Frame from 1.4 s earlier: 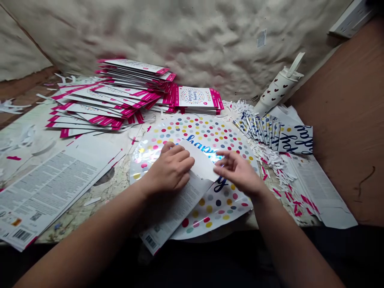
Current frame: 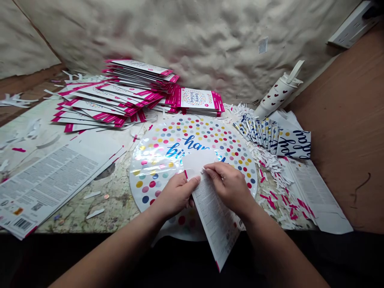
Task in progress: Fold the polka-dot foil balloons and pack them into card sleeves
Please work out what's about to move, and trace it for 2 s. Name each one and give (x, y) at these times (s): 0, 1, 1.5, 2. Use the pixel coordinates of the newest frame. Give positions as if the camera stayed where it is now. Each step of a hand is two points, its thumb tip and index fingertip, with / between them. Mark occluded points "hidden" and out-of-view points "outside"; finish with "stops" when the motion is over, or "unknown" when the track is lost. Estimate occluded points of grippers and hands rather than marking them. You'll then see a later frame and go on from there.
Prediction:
white and pink card sleeve: (213, 206) (197, 175) (201, 167) (204, 166)
left hand: (205, 178)/(201, 191) (176, 194)/(191, 187) (193, 191)/(186, 188) (183, 176)/(174, 177)
right hand: (207, 173)/(201, 173) (219, 201)/(205, 192) (210, 194)/(211, 194) (213, 190)/(202, 180)

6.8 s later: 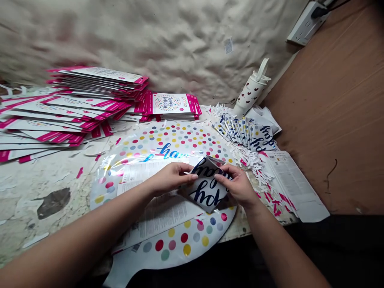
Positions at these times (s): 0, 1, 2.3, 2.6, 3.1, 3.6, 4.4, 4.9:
white and pink card sleeve: (153, 210) (153, 210) (153, 210) (153, 210) (167, 188) (165, 218) (169, 211) (194, 172)
folded polka-dot foil balloon: (207, 185) (190, 196) (189, 177) (190, 174) (225, 177) (216, 180) (203, 184) (196, 174)
left hand: (199, 179)/(199, 180) (180, 175)/(177, 154) (175, 182)/(169, 180) (187, 179)/(180, 179) (169, 210)/(172, 188) (191, 192)/(193, 190) (190, 187)/(189, 184) unknown
right hand: (215, 177)/(218, 172) (200, 239)/(189, 226) (191, 162)/(194, 165) (201, 162)/(202, 148) (229, 177)/(227, 175) (222, 180)/(221, 178) (204, 182)/(205, 171) (201, 197)/(209, 169)

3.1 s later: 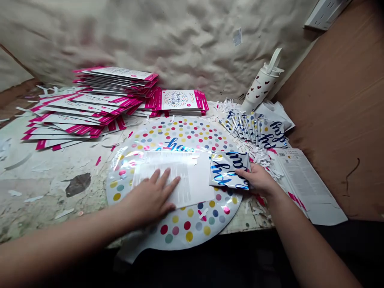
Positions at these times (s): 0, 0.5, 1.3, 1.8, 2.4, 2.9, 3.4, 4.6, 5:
white and pink card sleeve: (173, 178) (169, 203) (171, 196) (192, 159) (196, 200) (190, 201) (186, 205) (181, 176) (183, 164)
folded polka-dot foil balloon: (229, 170) (220, 173) (205, 175) (198, 162) hidden hidden hidden hidden hidden
left hand: (173, 197)/(177, 178) (195, 183)/(197, 180) (193, 176)/(193, 174) unknown
right hand: (233, 170)/(232, 169) (226, 172)/(225, 171) (207, 172)/(208, 162) (201, 184)/(210, 158) (210, 160)/(206, 161) (195, 179)/(188, 180) (195, 185)/(186, 183) (191, 220)/(186, 207) (199, 192)/(196, 188)

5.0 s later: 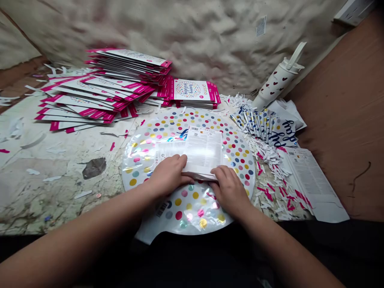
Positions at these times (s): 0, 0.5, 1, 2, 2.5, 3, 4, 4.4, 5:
white and pink card sleeve: (202, 154) (203, 157) (203, 157) (214, 156) (174, 107) (128, 53) stops
white and pink card sleeve: (168, 152) (168, 152) (168, 152) (168, 152) (168, 152) (168, 152) (168, 152) (190, 175) (186, 189)
folded polka-dot foil balloon: (283, 134) (283, 134) (283, 134) (283, 134) (283, 134) (285, 130) (242, 128) (232, 183) (230, 164)
left hand: (193, 177)/(184, 170) (199, 180)/(192, 179) (194, 177)/(190, 185) (197, 177)/(198, 171) unknown
right hand: (212, 183)/(209, 178) (210, 183)/(206, 180) (215, 183)/(205, 172) (233, 178)/(236, 158) (244, 148)/(245, 135) (278, 131)/(283, 128) (248, 142)/(243, 135) (246, 175)/(236, 168) (237, 164)/(236, 164)

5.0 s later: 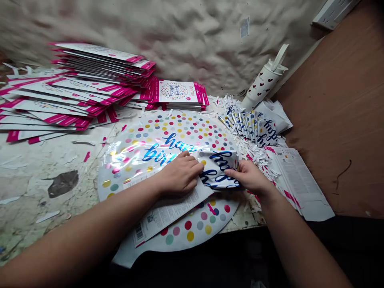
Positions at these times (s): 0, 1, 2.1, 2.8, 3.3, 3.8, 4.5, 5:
white and pink card sleeve: (168, 204) (179, 192) (203, 213) (200, 207) (200, 196) (205, 200) (197, 170) (186, 185)
left hand: (195, 179)/(198, 177) (190, 170)/(192, 170) (184, 180)/(182, 188) (192, 196)/(185, 221) (187, 191)/(181, 215) (193, 195)/(188, 220) (188, 194)/(188, 190) (165, 215)/(179, 206)
right hand: (225, 171)/(225, 170) (209, 168)/(213, 156) (233, 148)/(229, 156) (198, 186)/(190, 185) (235, 179)/(231, 174) (237, 172)/(231, 168) (208, 198)/(205, 169) (199, 214)/(187, 206)

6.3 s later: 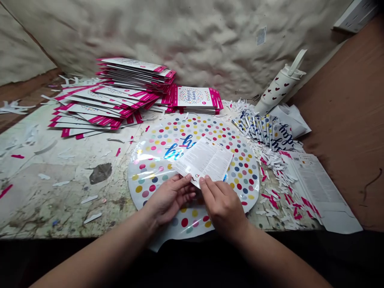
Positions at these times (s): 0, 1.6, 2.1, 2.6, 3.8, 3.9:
flat round polka-dot foil balloon: (193, 162) (195, 150) (196, 151) (200, 154) stops
right hand: (208, 191)/(201, 179) (225, 191)/(221, 179) (305, 189)/(319, 175) (305, 186)/(315, 172) (299, 186)/(309, 162) (299, 186)/(309, 162)

